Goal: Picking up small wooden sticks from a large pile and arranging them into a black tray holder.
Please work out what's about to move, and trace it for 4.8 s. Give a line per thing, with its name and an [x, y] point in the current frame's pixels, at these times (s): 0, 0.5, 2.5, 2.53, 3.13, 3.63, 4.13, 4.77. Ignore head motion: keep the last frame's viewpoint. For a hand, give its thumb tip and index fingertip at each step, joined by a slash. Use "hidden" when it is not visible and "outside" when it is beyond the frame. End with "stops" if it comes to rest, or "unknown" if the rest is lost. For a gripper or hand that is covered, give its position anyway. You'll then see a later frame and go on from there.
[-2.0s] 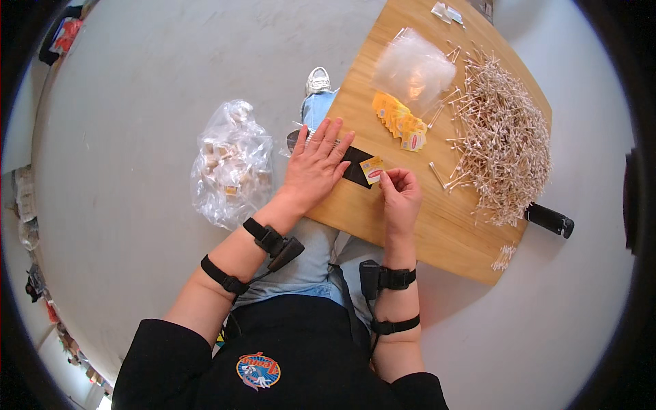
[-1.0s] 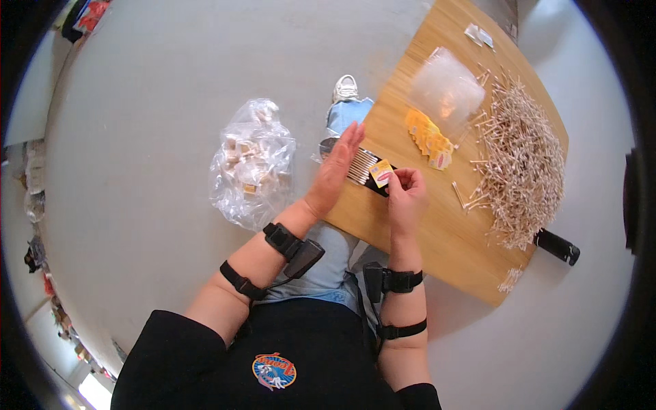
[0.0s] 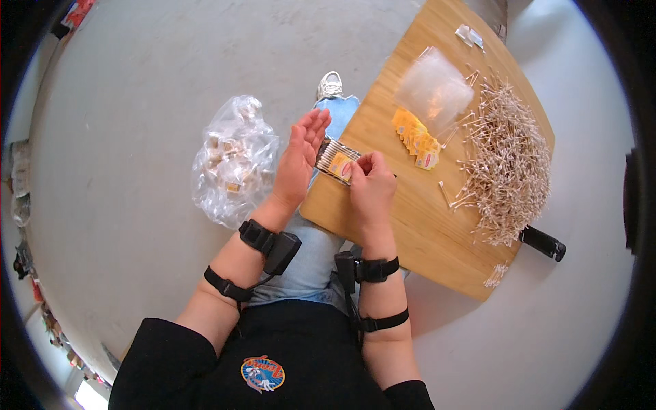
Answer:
right hand: [353, 162]/[360, 164] [351, 160]/[358, 163] [430, 208]/[433, 207] [430, 208]/[433, 207] [432, 204]/[435, 202] [429, 205]/[434, 203] [437, 170]/[442, 173] [438, 187]/[445, 180]

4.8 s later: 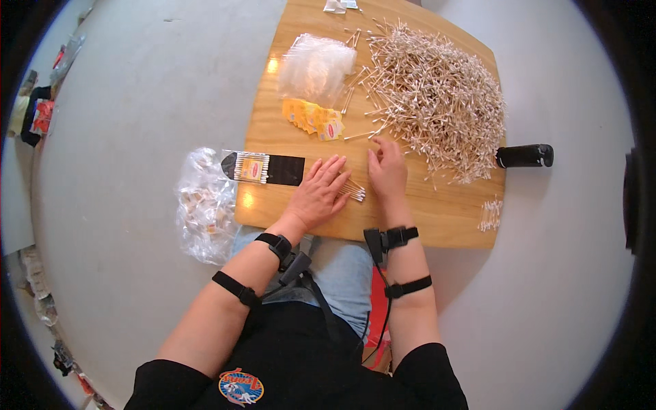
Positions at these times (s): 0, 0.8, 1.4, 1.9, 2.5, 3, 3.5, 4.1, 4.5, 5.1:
right hand: [370, 153]/[374, 143] [350, 104]/[358, 104] [360, 179]/[364, 179] [372, 157]/[379, 158] [363, 180]/[365, 177] [364, 185]/[367, 183] [371, 139]/[378, 131] [368, 176]/[369, 169] [361, 178]/[362, 172] [395, 169]/[395, 165]

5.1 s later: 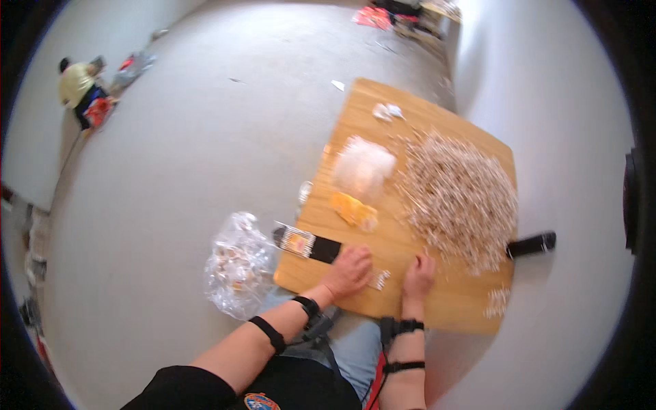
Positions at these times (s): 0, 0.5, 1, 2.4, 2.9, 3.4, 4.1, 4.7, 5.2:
left hand: [369, 274]/[369, 262] [370, 266]/[371, 246] [370, 268]/[372, 249] [367, 262]/[369, 248] [363, 250]/[368, 236] [375, 277]/[381, 253] [372, 273]/[378, 251] unknown
right hand: [417, 260]/[417, 256] [396, 258]/[396, 255] [394, 264]/[395, 261] [401, 260]/[398, 257] [401, 262]/[393, 247] [418, 270]/[411, 256] [391, 290]/[385, 285] stops

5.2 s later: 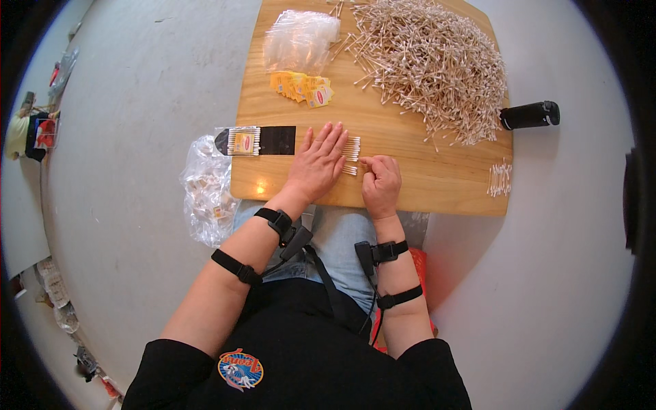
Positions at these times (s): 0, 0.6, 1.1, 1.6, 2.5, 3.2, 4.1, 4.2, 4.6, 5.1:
row of cotton swabs: [350, 155] [348, 155] [348, 155] [348, 159] hidden [345, 155] [343, 149] [344, 147] [349, 145] [342, 142]
small bunch of cotton swabs: hidden hidden hidden [351, 140] [375, 118] stops
right hand: [371, 171]/[363, 165] [370, 170]/[363, 157] [369, 167]/[362, 155] [369, 164]/[361, 149] [380, 132]/[384, 128] [347, 171]/[356, 142] [343, 161]/[353, 136] [343, 158]/[353, 134] [348, 156]/[359, 132] [343, 154]/[354, 129]

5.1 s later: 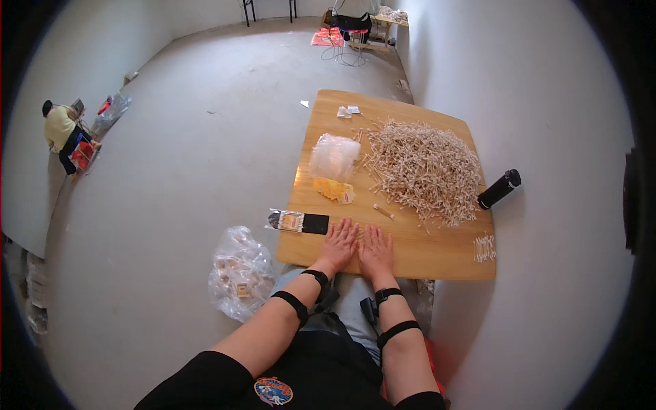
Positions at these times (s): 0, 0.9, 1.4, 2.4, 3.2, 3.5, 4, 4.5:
right hand: [360, 244]/[368, 226] [367, 249]/[371, 234] [378, 255]/[373, 252] [378, 254]/[373, 249] [377, 253]/[373, 244] [378, 252]/[374, 242] [366, 252]/[372, 232] unknown

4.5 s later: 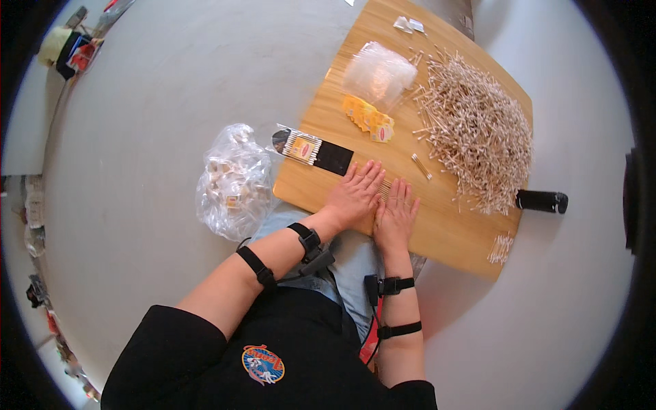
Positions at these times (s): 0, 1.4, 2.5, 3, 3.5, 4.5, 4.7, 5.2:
row of cotton swabs: [386, 188] [327, 158] [307, 150] [306, 152] [309, 153] [312, 154] [315, 156] [321, 159]
left hand: [378, 195]/[384, 170] [298, 130]/[301, 126] [299, 124]/[300, 128] [300, 123]/[300, 127] [296, 123]/[296, 127] [300, 128]/[290, 122] [310, 158]/[306, 125] [319, 171]/[323, 138]

